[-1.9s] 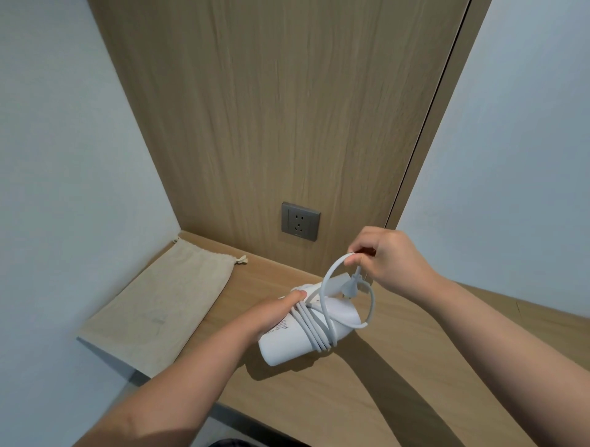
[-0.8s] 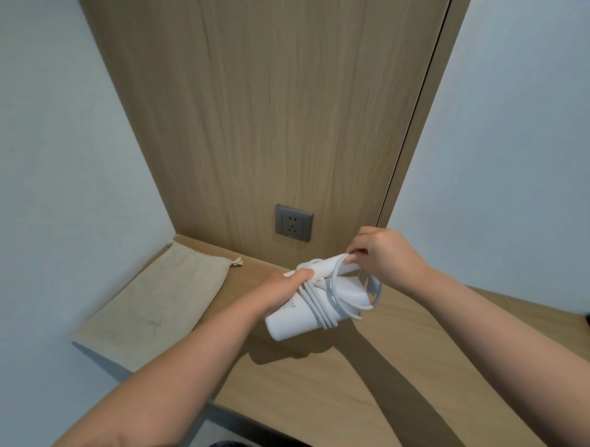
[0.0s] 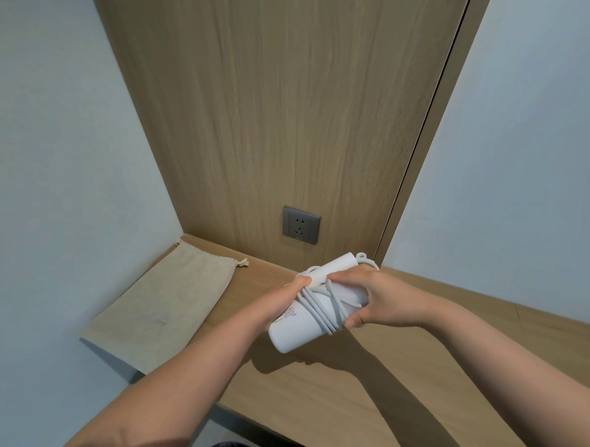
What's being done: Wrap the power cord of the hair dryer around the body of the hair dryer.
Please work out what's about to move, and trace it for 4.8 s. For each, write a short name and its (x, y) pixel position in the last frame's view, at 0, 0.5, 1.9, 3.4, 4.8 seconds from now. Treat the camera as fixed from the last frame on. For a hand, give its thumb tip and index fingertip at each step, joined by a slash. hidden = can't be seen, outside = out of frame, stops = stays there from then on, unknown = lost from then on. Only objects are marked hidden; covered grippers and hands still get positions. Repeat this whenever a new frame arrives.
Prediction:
white hair dryer with cord: (318, 304) (316, 303) (302, 285) (314, 281) (328, 291)
left hand: (314, 280)/(315, 296) (316, 276)/(316, 290) (292, 268)/(312, 305) (302, 264)/(321, 293) (311, 271)/(333, 295)
right hand: (339, 321)/(324, 272) (319, 310)/(316, 275) (347, 281)/(349, 271) (345, 274)/(347, 281) (363, 285)/(346, 278)

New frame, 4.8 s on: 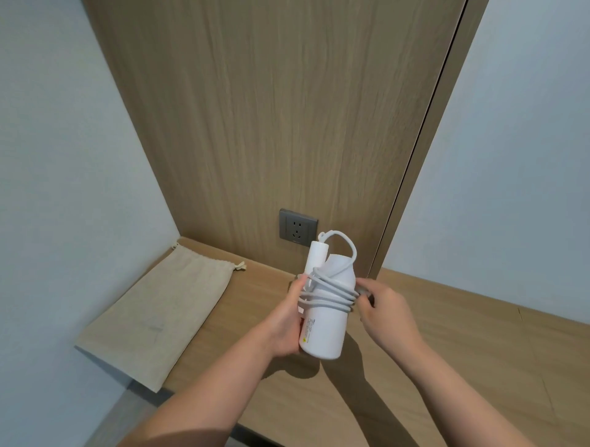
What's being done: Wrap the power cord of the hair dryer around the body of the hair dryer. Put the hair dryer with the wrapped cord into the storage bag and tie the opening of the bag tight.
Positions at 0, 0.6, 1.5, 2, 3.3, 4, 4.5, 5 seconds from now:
white hair dryer with cord: (326, 297) (325, 296) (313, 291) (321, 291) (308, 302) (335, 309) (347, 310) (345, 346)
beige drawstring storage bag: (159, 313) (159, 313) (159, 313) (159, 313) (159, 313) (222, 310) (221, 311) (247, 316)
left hand: (308, 276)/(331, 300) (318, 271)/(324, 301) (302, 270)/(324, 295) (304, 278)/(328, 293) (210, 323)/(205, 302) (230, 353)/(236, 350) (279, 343)/(273, 336) (296, 329)/(294, 337)
right hand: (362, 291)/(344, 283) (358, 291)/(346, 276) (369, 260)/(363, 259) (335, 276)/(341, 268) (327, 291)/(333, 297) (354, 300)/(357, 311) (368, 304)/(368, 315) (365, 331)/(361, 344)

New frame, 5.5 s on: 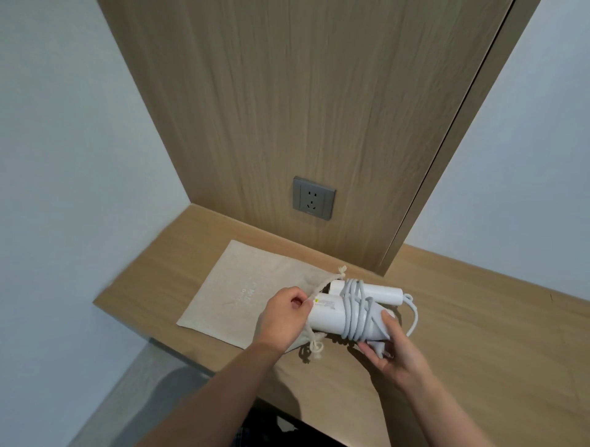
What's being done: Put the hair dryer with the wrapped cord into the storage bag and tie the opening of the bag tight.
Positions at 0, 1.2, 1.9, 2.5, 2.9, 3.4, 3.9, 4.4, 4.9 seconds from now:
white hair dryer with cord: (358, 312) (337, 295) (336, 298) (330, 297) (331, 300) (334, 301) (325, 309) (319, 313) (338, 323)
beige drawstring storage bag: (254, 295) (256, 294) (252, 292) (248, 290) (244, 290) (245, 284) (255, 273) (268, 272) (287, 270)
left hand: (310, 302)/(310, 308) (304, 319)/(302, 321) (311, 327)/(301, 338) (310, 325)/(296, 338) (320, 320)/(322, 281) (344, 322)/(328, 285) (328, 321)/(314, 270) (313, 315)/(307, 277) (344, 346)/(337, 287)
right hand: (375, 313)/(372, 321) (333, 306)/(324, 296) (341, 329)/(343, 330) (312, 323)/(319, 325) (372, 317)/(369, 307) (337, 280)/(324, 270) (335, 286)/(338, 289) (343, 294)/(346, 299) (356, 308)/(356, 310)

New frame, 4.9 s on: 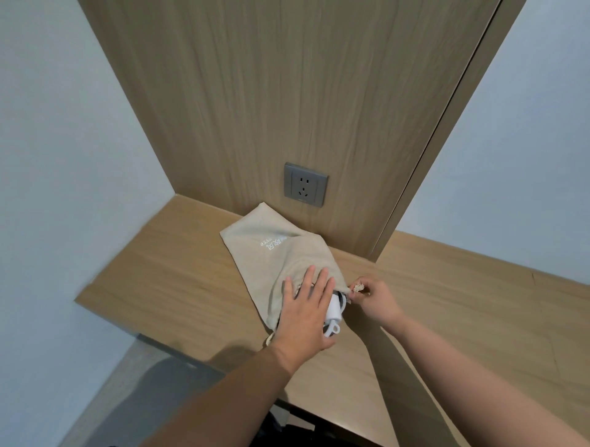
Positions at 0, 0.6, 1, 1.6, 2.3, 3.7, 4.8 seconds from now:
white hair dryer with cord: (333, 310) (332, 309) (315, 314) (315, 314) (311, 250) hidden hidden
beige drawstring storage bag: (283, 258) (294, 259) (295, 259) (293, 263) (293, 268) (339, 250) (325, 245)
left hand: (339, 332)/(331, 274) (336, 318)/(324, 277) (295, 311)/(286, 289) (295, 338)/(282, 300) (294, 234)/(289, 233) (261, 180)/(270, 194) (225, 165)/(239, 171)
right hand: (350, 294)/(350, 296) (359, 310)/(357, 310) (348, 309)/(348, 293) (341, 324)/(348, 299) (334, 245)/(347, 250) (431, 186)/(442, 194) (451, 162)/(435, 171)

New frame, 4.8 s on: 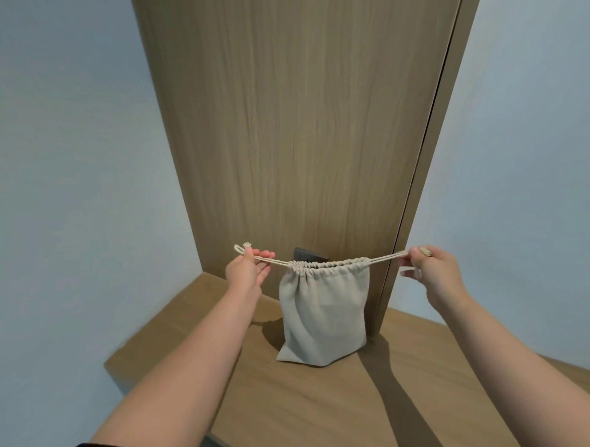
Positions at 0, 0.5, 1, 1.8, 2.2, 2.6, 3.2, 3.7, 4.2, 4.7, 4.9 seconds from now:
beige drawstring storage bag: (324, 312) (325, 318) (324, 319) (323, 319) (322, 313) (328, 315) (333, 336) (323, 336) (272, 323) (258, 313) (267, 341)
left hand: (251, 249)/(261, 253) (290, 267)/(312, 278) (288, 259)/(310, 278) (302, 267)/(305, 274) (281, 257)/(290, 263) (257, 252)/(265, 257) (345, 307)/(334, 289) (332, 298)/(327, 295) (272, 312)/(266, 286) (256, 326)/(258, 308) (282, 355)/(286, 336)
right hand: (414, 249)/(402, 256) (402, 229)/(376, 238) (370, 270)/(360, 284) (357, 256)/(352, 265) (385, 255)/(374, 261) (407, 251)/(397, 259) (352, 245)/(352, 260) (331, 327)/(336, 312) (297, 277)/(284, 275) (290, 294)/(290, 283) (323, 302)/(319, 305)

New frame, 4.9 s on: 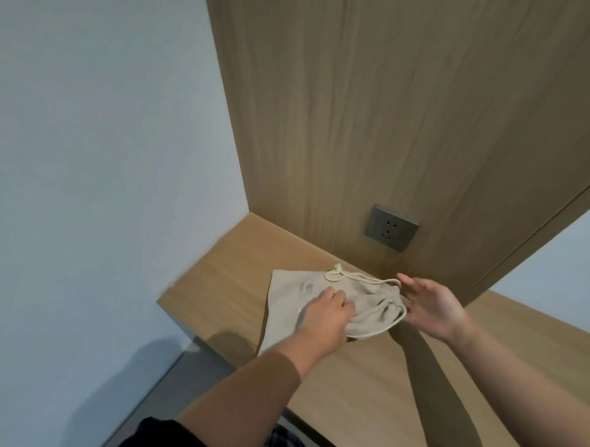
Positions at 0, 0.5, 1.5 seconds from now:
beige drawstring storage bag: (327, 307) (301, 304) (243, 262)
left hand: (345, 327)/(350, 305) (310, 318)/(305, 284) (266, 277)/(250, 245)
right hand: (406, 279)/(394, 276) (334, 294)/(337, 278) (273, 235)/(277, 224)

